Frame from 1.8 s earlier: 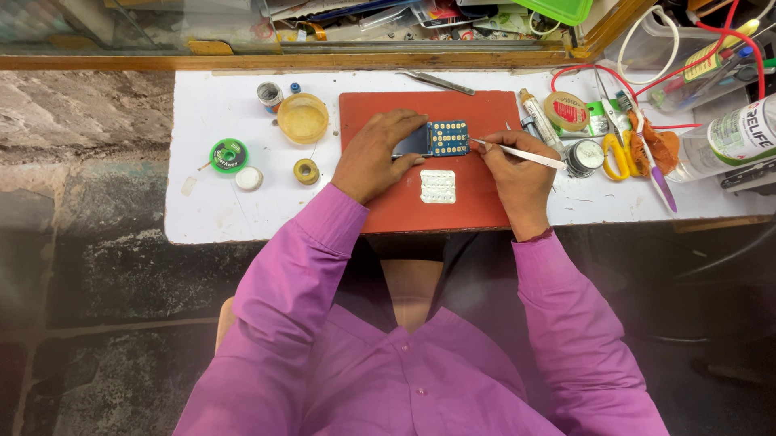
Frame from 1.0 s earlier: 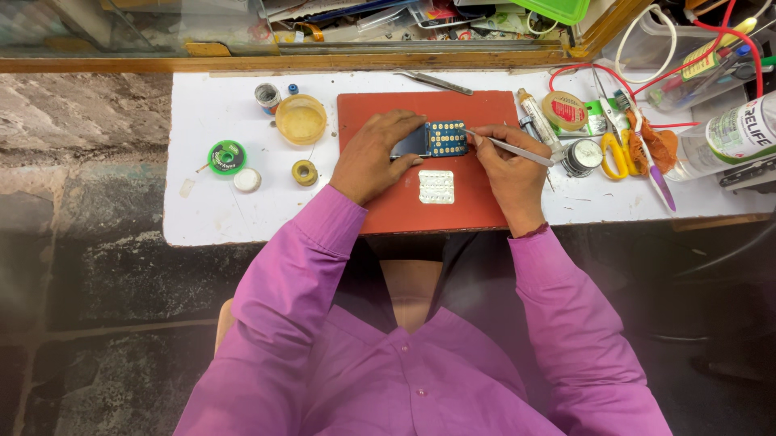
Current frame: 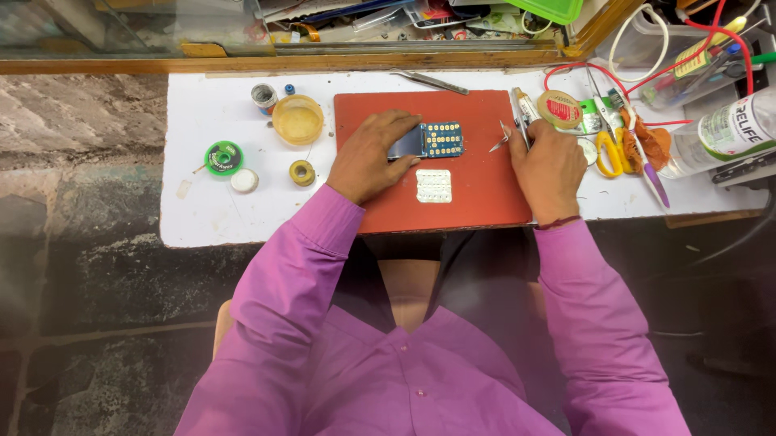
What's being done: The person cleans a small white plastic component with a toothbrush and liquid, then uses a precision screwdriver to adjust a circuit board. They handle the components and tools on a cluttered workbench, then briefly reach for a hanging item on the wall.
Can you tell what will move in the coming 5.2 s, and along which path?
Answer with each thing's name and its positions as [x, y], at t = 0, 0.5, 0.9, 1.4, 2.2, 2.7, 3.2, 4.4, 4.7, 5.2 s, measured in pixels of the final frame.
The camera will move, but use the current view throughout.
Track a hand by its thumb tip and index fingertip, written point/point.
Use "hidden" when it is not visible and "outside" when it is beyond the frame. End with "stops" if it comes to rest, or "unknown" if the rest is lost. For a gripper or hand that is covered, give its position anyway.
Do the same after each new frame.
straight metal tweezers: [523, 130] [528, 155] stops
purple and white toothbrush: [646, 163] [644, 156] [662, 153] [713, 114] [455, 183] [464, 179] [455, 180] [464, 210] [453, 219] [453, 220]
orange cloth: [649, 148] [649, 148] [657, 147] [591, 189] stops
left hand: [416, 162]/[418, 117] [416, 163]/[418, 121] [416, 163]/[416, 124] [416, 163]/[416, 125] [417, 162]/[416, 123] [417, 164]/[417, 125] [415, 164]/[415, 124] [419, 164]/[419, 139] [419, 223]/[424, 201] [422, 219]/[423, 196]
right hand: [510, 130]/[531, 144] [648, 172]/[661, 159] [653, 184]/[666, 181] [685, 166]/[707, 143] [472, 222]/[469, 191] [480, 219]/[477, 188] [472, 217]/[468, 188] [482, 251]/[476, 222] [468, 257]/[461, 225] [475, 257]/[470, 223]

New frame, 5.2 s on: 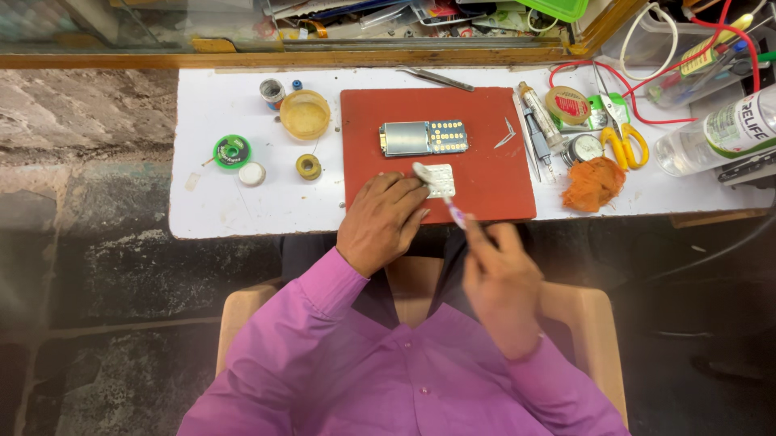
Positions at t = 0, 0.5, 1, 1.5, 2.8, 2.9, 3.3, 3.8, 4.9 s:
purple and white toothbrush: [455, 212] [453, 209] [476, 218] [496, 226] [470, 191] [472, 191] [455, 164] [461, 175] [490, 163]
left hand: [424, 213]/[426, 190] [423, 213]/[424, 194] [423, 214]/[421, 193] [423, 215]/[419, 173] [418, 188]/[422, 171] [417, 176]/[417, 147] [413, 160]/[408, 109] stops
right hand: [477, 251]/[472, 217] [478, 246]/[468, 216] [498, 252]/[488, 224] [512, 263]/[506, 232] [484, 225]/[478, 197] [486, 227]/[480, 199] [469, 203]/[465, 175] [469, 217]/[468, 185] [499, 197]/[496, 171]

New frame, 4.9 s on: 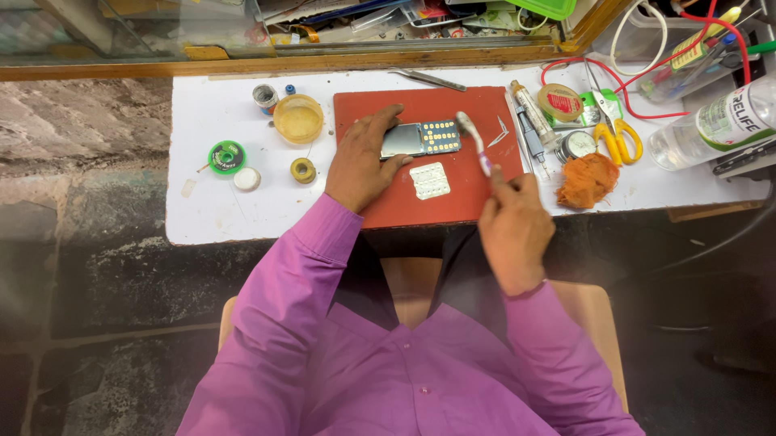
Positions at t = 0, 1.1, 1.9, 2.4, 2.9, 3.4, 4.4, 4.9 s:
blue phone circuit board with screen: [418, 138] [410, 121] [413, 131] [414, 135] [413, 137] [415, 135] stops
purple and white toothbrush: [485, 162] [535, 138] [516, 132] [465, 177] [469, 170] [638, 168] [648, 151] [648, 151]
left hand: [409, 161]/[398, 106] [399, 151]/[377, 92] [403, 155]/[386, 97] stops
right hand: [494, 196]/[491, 170] [544, 172]/[539, 157] [543, 144]/[539, 134] [487, 201]/[483, 183] [480, 197]/[474, 179] [635, 178]/[639, 156] [489, 212]/[489, 197] [443, 200]/[423, 179]

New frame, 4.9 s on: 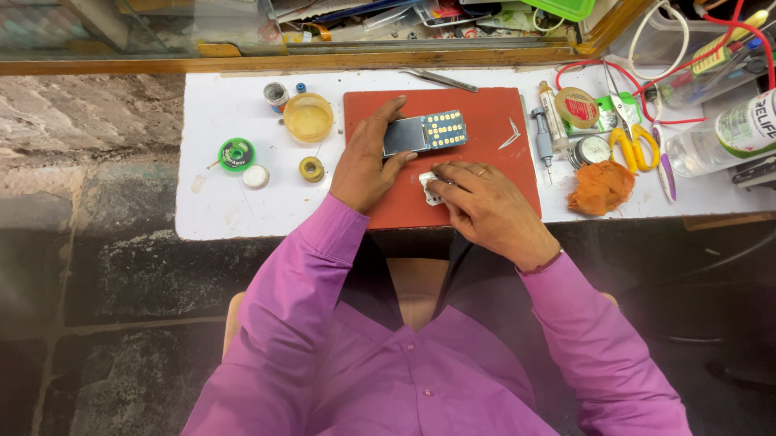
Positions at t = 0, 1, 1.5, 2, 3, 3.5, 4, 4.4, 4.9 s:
white keypad membrane: [433, 187] [484, 140] [484, 138] [479, 150] [494, 139] [495, 115] [452, 101] [447, 106] [448, 106]
left hand: [412, 158]/[399, 98] [411, 161]/[409, 114] [407, 139]/[409, 131] [457, 155]/[468, 139] [437, 167]/[430, 123] [446, 111]/[447, 98] [428, 104]/[436, 88] stops
right hand: [451, 203]/[430, 182] [490, 141]/[500, 114] [496, 139]/[497, 130] [508, 140]/[498, 126] [498, 145]/[507, 127] [514, 120]/[526, 107] [471, 93]/[477, 83] stops

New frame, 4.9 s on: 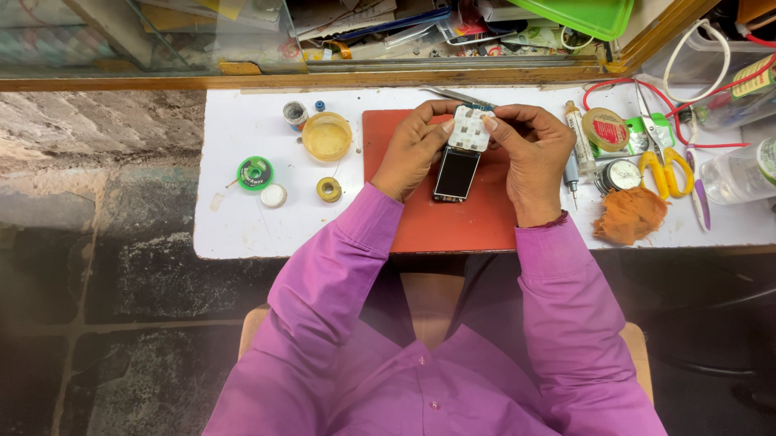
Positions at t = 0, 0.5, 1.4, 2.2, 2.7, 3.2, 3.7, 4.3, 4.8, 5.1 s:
white keypad membrane: [470, 128] [470, 128] [470, 128] [465, 122] [464, 122] [463, 122] [464, 124] [456, 123] stops
grey-blue precision screwdriver: [571, 171] [571, 171] [571, 171] [571, 171] [571, 171] [571, 171] [571, 171] [572, 148] [575, 158] [570, 145]
left hand: [451, 123]/[460, 110] [451, 122]/[462, 108] [451, 123]/[461, 110] [446, 117]/[453, 102] [446, 118]/[452, 103] [445, 117]/[452, 104] [452, 124]/[452, 105] [452, 127]/[450, 103] [449, 124]/[446, 101] [452, 125]/[453, 102]
right hand: [491, 121]/[500, 110] [489, 120]/[499, 110] [487, 121]/[516, 89] [482, 127]/[485, 118] [482, 128]/[485, 118] [481, 129]/[485, 119] [480, 131]/[485, 119] [556, 150]/[573, 145] [575, 170]/[600, 142] [544, 139]/[560, 129]

